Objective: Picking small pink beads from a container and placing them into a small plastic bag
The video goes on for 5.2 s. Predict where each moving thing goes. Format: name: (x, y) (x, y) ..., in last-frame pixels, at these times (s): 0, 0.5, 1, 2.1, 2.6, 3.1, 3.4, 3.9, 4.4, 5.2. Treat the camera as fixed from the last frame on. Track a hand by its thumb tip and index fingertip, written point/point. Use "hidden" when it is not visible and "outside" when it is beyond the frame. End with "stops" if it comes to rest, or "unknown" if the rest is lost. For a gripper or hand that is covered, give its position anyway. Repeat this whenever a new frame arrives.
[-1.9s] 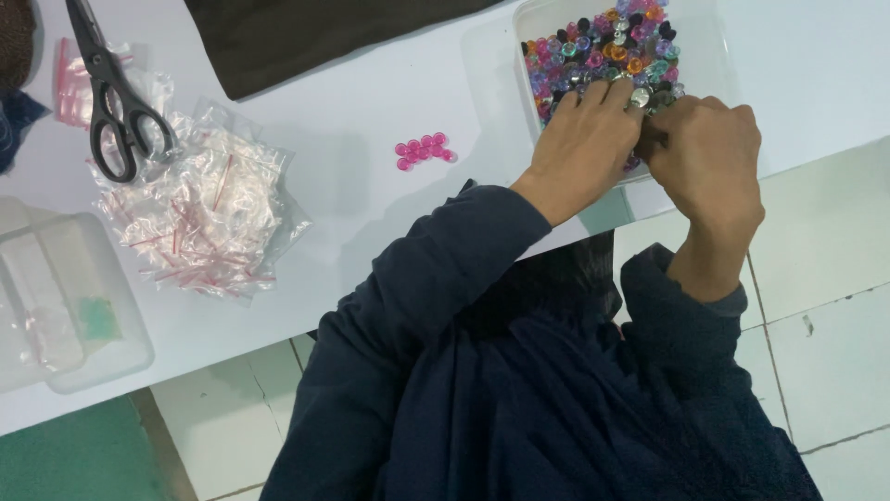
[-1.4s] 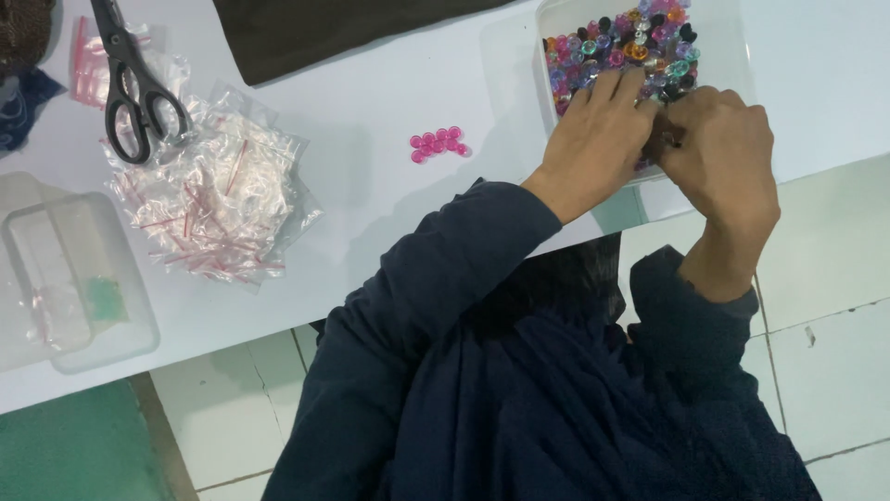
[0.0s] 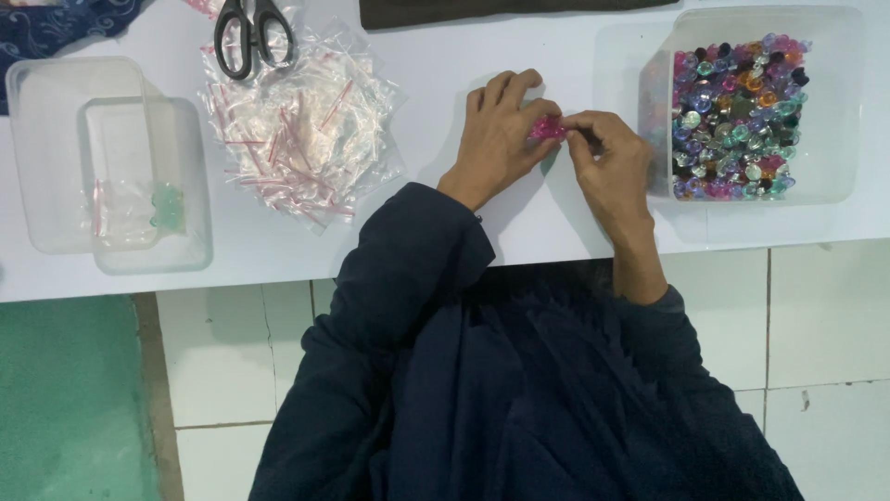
small clear zip bag with red strip: hidden hidden hidden (343, 147) (334, 136) (440, 152) (461, 163) (476, 167) (506, 135) (500, 132)
small pink beads: (549, 129) (539, 127) (520, 136) stops
left hand: (557, 136)/(553, 119) (550, 132)/(547, 103) (343, 148)/(343, 133) (328, 157)/(331, 145) (326, 146)/(274, 109) (470, 175)/(418, 106) (491, 177)/(452, 119) (501, 181)/(474, 130) (522, 157)/(510, 104) (519, 156)/(497, 99)
right hand: (572, 132)/(562, 123) (561, 121)/(551, 114) (416, 143)/(400, 141) (340, 122)/(347, 104) (349, 120)/(356, 117) (450, 151)/(455, 161) (484, 155)/(485, 151) (478, 182)/(479, 166) (570, 124)/(568, 113) (552, 118)/(546, 109)

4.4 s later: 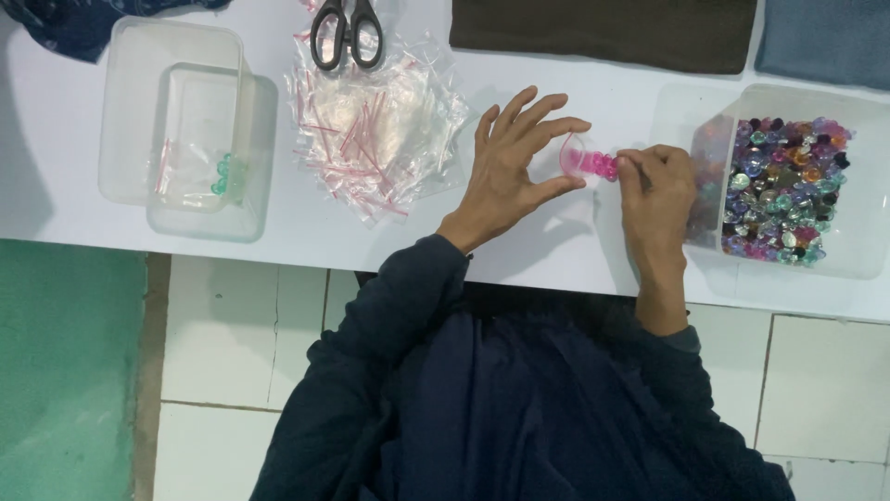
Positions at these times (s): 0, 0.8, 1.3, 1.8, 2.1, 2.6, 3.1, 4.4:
small clear zip bag with red strip: (574, 159) (568, 156) (572, 158) (579, 172) (572, 164) (572, 164) (571, 165) (572, 178)
left hand: (586, 182)/(584, 131) (582, 181)/(572, 125) (584, 180)/(575, 132) (587, 195)/(581, 147) (580, 186)/(571, 139) (583, 185)/(575, 139) (583, 185)/(575, 140) (594, 206)/(584, 147)
right hand: (625, 160)/(623, 150) (622, 151)/(617, 141) (613, 181)/(620, 165) (599, 172)/(603, 155) (621, 152)/(615, 141) (610, 156)/(610, 148) (605, 159)/(603, 152) (594, 164)/(589, 154)

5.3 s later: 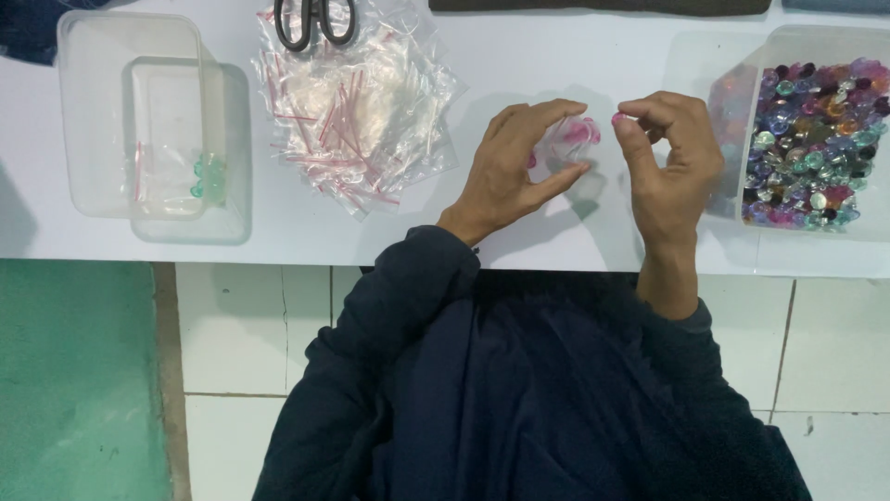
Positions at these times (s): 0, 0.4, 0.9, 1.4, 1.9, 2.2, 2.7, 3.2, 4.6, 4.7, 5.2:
small pink beads: (580, 132) (580, 132) (580, 132) (564, 136) (549, 136) (562, 139) (541, 138) (561, 136) (532, 151) stops
right hand: (618, 115)/(625, 105) (621, 121)/(615, 113) (606, 135)/(608, 120) (614, 120)/(610, 103) (595, 126)/(596, 117) (611, 123)/(614, 117) (586, 131)/(590, 118) (607, 122)/(609, 116) (590, 131)/(585, 117) (572, 132)/(583, 113) (598, 125)/(601, 120)

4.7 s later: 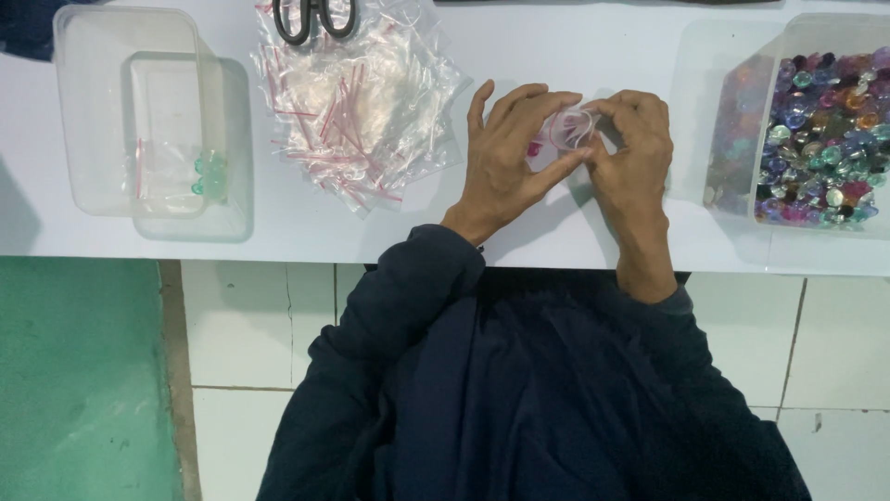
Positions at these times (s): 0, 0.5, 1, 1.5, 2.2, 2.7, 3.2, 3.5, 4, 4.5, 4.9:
small clear zip bag with red strip: (565, 132) (558, 131) (546, 120) (564, 132) (555, 122) (585, 107) (587, 68) (609, 62) (610, 62) (606, 67) (617, 87)
small pink beads: (535, 146) (532, 148) (529, 127) (528, 133) (527, 142) (564, 147) (571, 110) (578, 103) (588, 109) (582, 111) (594, 109)
left hand: (590, 151)/(573, 101) (590, 147)/(572, 99) (577, 134)/(549, 90) (593, 150)/(578, 104) (582, 142)/(559, 91) (565, 128)/(554, 75) (562, 96)/(562, 98) (583, 104)/(576, 97) (589, 88)/(585, 82) (583, 86)/(575, 94) (593, 85)/(589, 91)
right hand: (578, 125)/(589, 105) (605, 118)/(608, 113) (585, 111)/(590, 97) (609, 107)/(611, 96) (602, 132)/(596, 112) (581, 126)/(562, 122) (580, 111)/(578, 98) (589, 106)/(587, 104) (594, 89)/(597, 101) (594, 93)/(601, 101) (608, 87)/(607, 74)

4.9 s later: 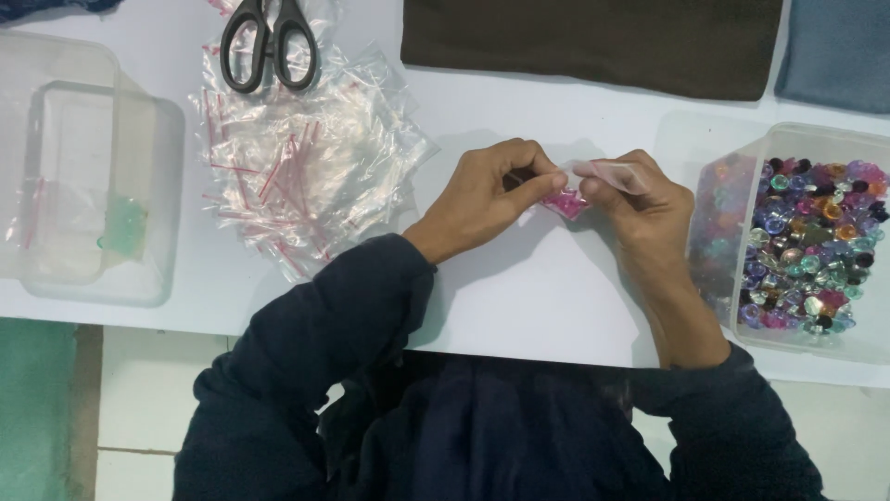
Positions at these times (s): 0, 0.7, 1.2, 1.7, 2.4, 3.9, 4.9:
small clear zip bag with red strip: (588, 184) (590, 153) (584, 148) (592, 152) (609, 154) (576, 153) (575, 158)
small pink beads: (563, 203) (578, 196) (574, 198) (571, 200) (583, 197) (571, 197) (551, 194)
left hand: (563, 181)/(559, 185) (577, 181)/(567, 179) (565, 173)/(555, 191) (571, 184)/(560, 197) (581, 185)/(574, 177) (578, 191)/(560, 188) (573, 196)/(563, 198)
right hand: (578, 181)/(579, 168) (591, 175)/(587, 192) (593, 179)/(592, 193) (590, 183)/(597, 193) (585, 177)/(585, 184) (581, 179)/(581, 192) (579, 187)/(584, 181)

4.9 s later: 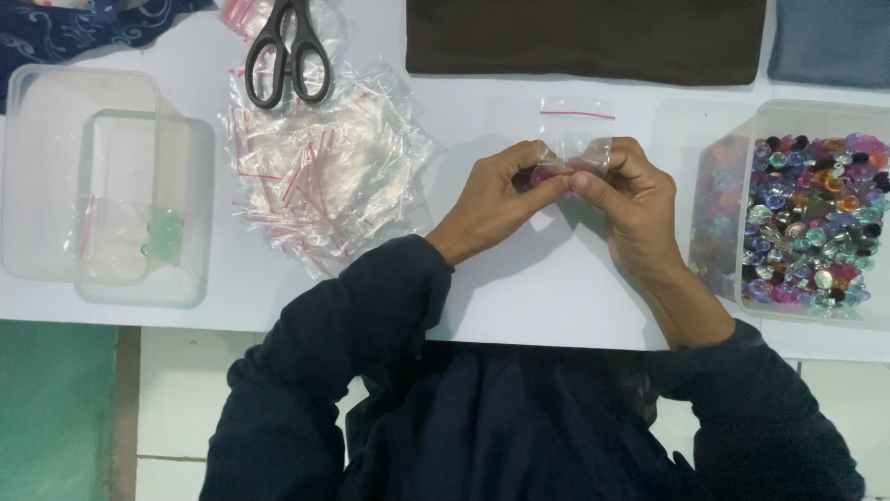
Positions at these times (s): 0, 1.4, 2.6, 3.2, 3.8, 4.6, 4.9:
small clear zip bag with red strip: (572, 145) (593, 178) (584, 158) (586, 167) (594, 185) (588, 159) (590, 162)
small pink beads: (551, 181) (558, 211) (556, 193) (560, 202) (560, 215) (559, 193) (565, 201)
left hand: (571, 181)/(563, 184) (579, 212)/(568, 209) (574, 190)/(564, 192) (575, 198)/(566, 202) (581, 216)/(571, 217) (576, 191)/(567, 194) (581, 196)/(572, 198)
right hand: (577, 173)/(582, 167) (601, 156)/(605, 148) (573, 172)/(573, 167) (595, 161)/(591, 152) (587, 169)/(593, 164) (576, 175)/(580, 168) (621, 150)/(619, 148)

